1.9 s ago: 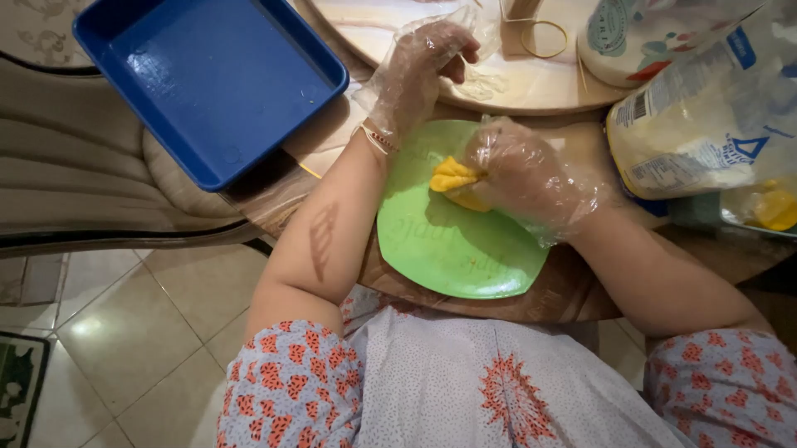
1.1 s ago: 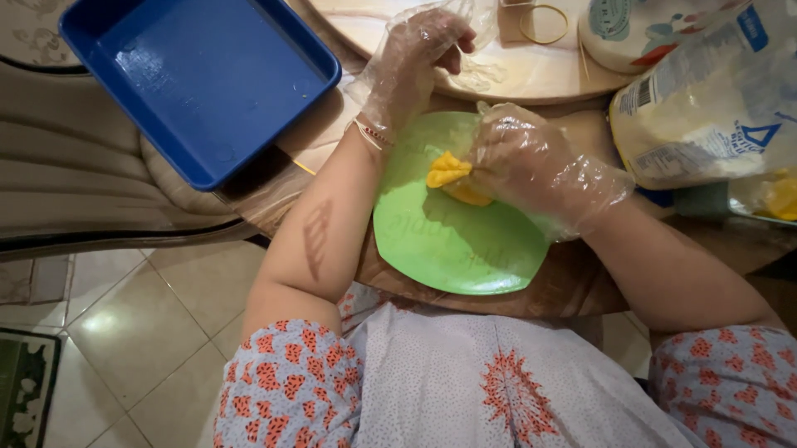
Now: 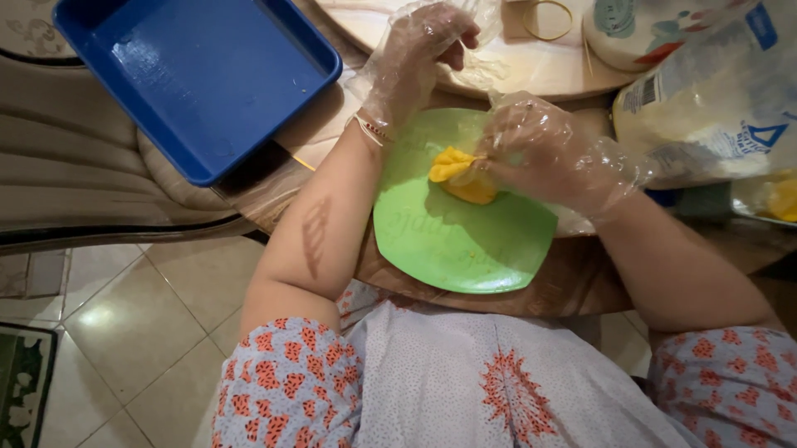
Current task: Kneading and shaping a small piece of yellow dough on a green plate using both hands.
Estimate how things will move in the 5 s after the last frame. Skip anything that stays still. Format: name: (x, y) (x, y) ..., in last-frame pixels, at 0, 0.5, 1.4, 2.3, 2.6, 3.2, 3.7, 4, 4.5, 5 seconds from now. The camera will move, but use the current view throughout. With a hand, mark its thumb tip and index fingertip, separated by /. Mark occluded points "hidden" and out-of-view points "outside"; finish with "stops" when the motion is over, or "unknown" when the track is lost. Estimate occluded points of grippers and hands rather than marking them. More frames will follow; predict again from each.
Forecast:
right hand: (473, 159)/(494, 151) (477, 160)/(471, 160) (468, 156)/(472, 159) (465, 168)/(459, 162) (467, 168)/(458, 165) (477, 168)/(469, 168) (460, 170)/(453, 163) (466, 170)/(450, 160) (461, 170)/(455, 167) (460, 169)/(455, 168)

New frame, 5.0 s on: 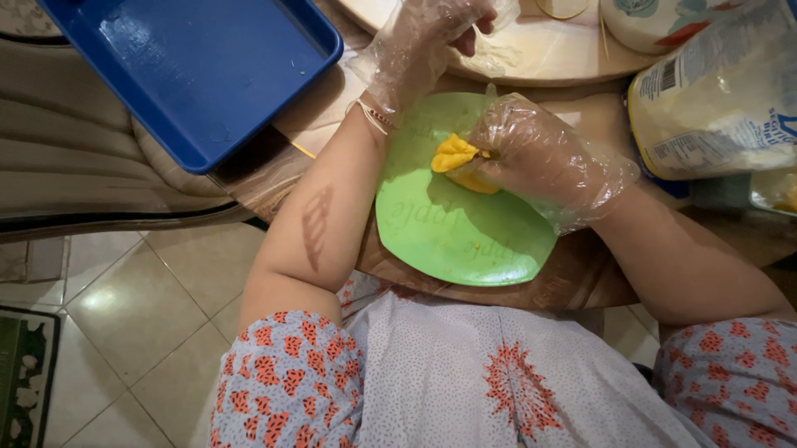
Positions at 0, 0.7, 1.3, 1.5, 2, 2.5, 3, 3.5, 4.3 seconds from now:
left hand: (479, 11)/(489, 18) (484, 12)/(483, 40) (483, 8)/(491, 21) (487, 7)/(489, 24) (485, 7)/(488, 23) (486, 7)/(490, 25) (484, 12)/(488, 23) (484, 10)/(492, 23) (486, 16)/(488, 32)
right hand: (467, 159)/(461, 157) (463, 162)/(459, 160) (470, 157)/(461, 154) (476, 157)/(477, 161) (475, 160)/(464, 154) stops

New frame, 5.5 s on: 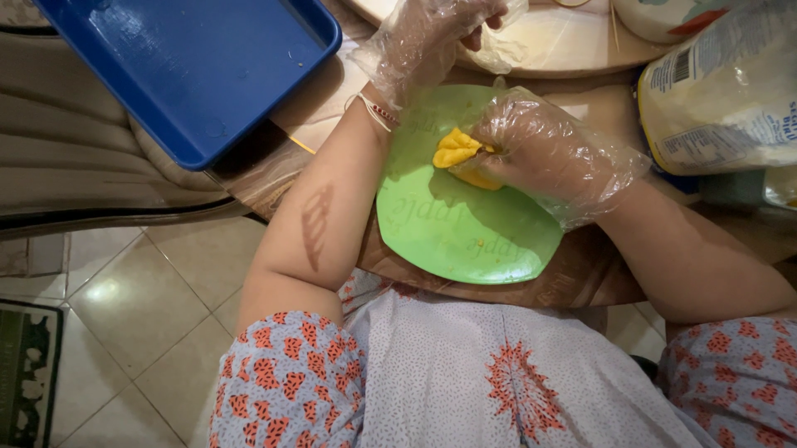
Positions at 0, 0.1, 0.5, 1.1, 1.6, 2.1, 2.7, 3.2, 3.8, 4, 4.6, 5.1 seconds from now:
yellow dough: (466, 158) (466, 157) (465, 157) (465, 157) (466, 157) (467, 158) (474, 156) (457, 158) (526, 155) (501, 174) (464, 176) (471, 172)
left hand: (496, 5)/(485, 30) (496, 3)/(494, 15) (496, 4)/(487, 23) (492, 4)/(494, 19) (482, 15)/(485, 24) (487, 15)/(485, 16) (499, 54)/(490, 34) outside/(495, 33) (496, 11)/(493, 38) (497, 6)/(493, 33) (494, 5)/(498, 28) (498, 14)/(505, 26)
right hand: (478, 156)/(467, 150) (475, 152)/(468, 151) (474, 155)/(471, 154) (477, 157)/(466, 150) (477, 155)/(465, 148) (476, 153)/(471, 152) (489, 184)/(495, 127) (471, 170)/(471, 148) (529, 183)/(517, 154) (478, 187)/(492, 155) (448, 169)/(466, 162) (438, 179)/(457, 181)

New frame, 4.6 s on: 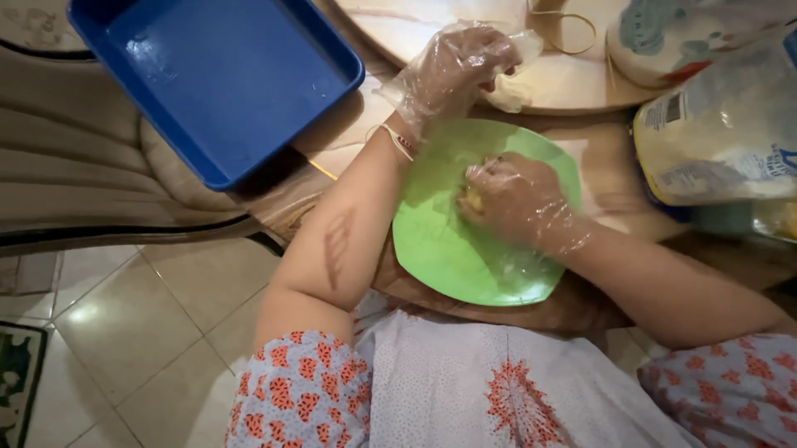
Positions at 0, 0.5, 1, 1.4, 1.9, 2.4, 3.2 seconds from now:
yellow dough: (474, 200) (484, 196) (509, 211) (506, 209) (488, 211) (478, 203) (481, 181)
right hand: (459, 194)/(476, 188) (453, 202)/(470, 204) (496, 182)/(482, 188) (472, 179)/(467, 178) (451, 192)/(443, 145) (453, 246)/(454, 166) (455, 174)/(484, 182)

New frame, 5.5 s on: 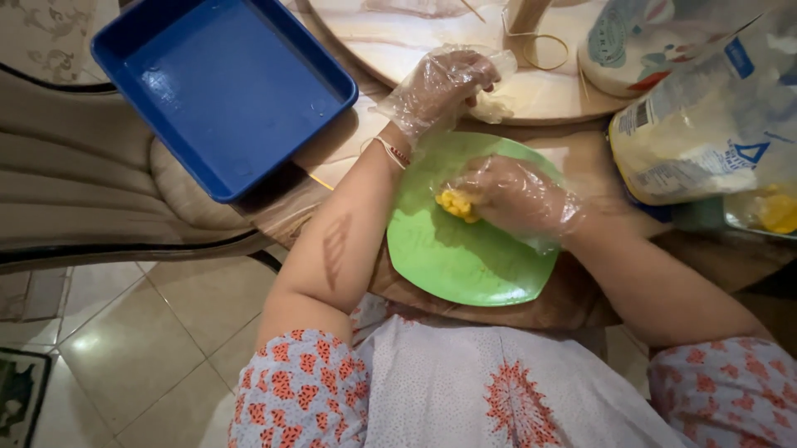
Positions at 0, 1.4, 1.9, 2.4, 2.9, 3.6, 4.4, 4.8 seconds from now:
yellow dough: (458, 203) (469, 211) (470, 198) (481, 187) (486, 203) (477, 186) (461, 194) (473, 191)
left hand: (493, 73)/(495, 82) (485, 57)/(487, 78) (485, 59)/(488, 74) (475, 68)/(486, 75) (469, 47)/(476, 56) (481, 97)/(483, 60) (478, 53)/(485, 63) (470, 110)/(490, 67)
right hand: (480, 197)/(450, 187) (452, 234)/(464, 169) (465, 210)/(472, 207) (481, 221)/(467, 134) (457, 247)/(439, 174) (470, 219)/(471, 128) (483, 184)/(472, 182) (483, 213)/(462, 124)

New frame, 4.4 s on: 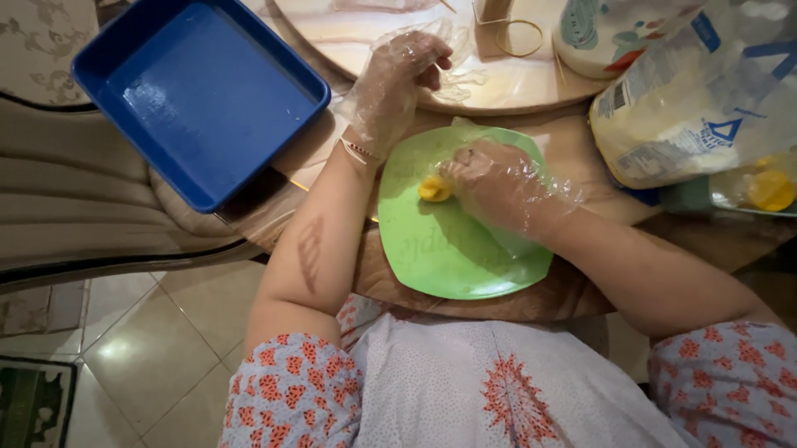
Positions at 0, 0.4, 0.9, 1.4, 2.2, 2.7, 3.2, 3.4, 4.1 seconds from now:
left hand: (436, 44)/(447, 54) (439, 103)/(452, 57) (441, 48)/(447, 56) (435, 63)/(447, 60) (439, 63)/(446, 62) (439, 56)/(447, 62) (438, 49)/(446, 58) stops
right hand: (461, 177)/(450, 176) (459, 206)/(430, 118) (466, 203)/(473, 196) (458, 201)/(455, 182) (437, 201)/(415, 206) (435, 211)/(446, 212) (438, 205)/(441, 197) (431, 210)/(417, 167) (438, 189)/(435, 171)

